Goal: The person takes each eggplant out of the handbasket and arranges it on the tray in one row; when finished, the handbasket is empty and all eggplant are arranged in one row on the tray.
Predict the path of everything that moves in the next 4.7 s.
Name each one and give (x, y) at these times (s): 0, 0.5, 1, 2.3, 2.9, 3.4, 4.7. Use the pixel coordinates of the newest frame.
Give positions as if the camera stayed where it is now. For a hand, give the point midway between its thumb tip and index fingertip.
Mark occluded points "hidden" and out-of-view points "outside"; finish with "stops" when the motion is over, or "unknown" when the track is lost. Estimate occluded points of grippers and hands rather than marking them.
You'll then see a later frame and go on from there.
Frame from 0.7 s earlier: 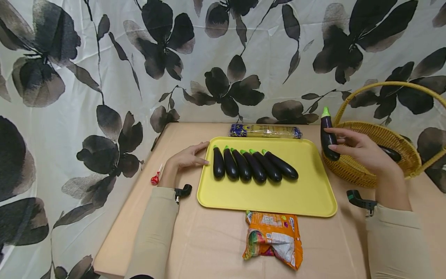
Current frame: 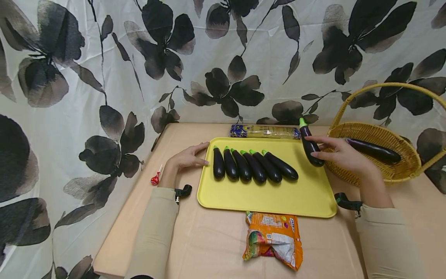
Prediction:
dark eggplant with green stem: (311, 145) (303, 155) (300, 161) (297, 167) stops
long purple eggplant with pale stem: (373, 150) (373, 150) (373, 150) (373, 150) (373, 150) (373, 150) (360, 154)
right hand: (309, 146) (300, 156) (295, 163) (297, 157) (326, 136) (350, 136) (359, 149)

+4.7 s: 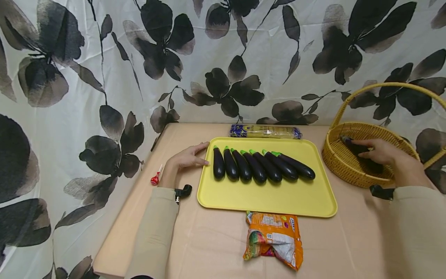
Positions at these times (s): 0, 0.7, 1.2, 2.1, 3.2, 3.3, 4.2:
long purple eggplant with pale stem: (363, 156) (359, 153) (360, 143) (350, 139) (319, 141) (318, 142) (308, 163)
right hand: (358, 147) (354, 142) (358, 133) (348, 128) (313, 140) (311, 141) (300, 154)

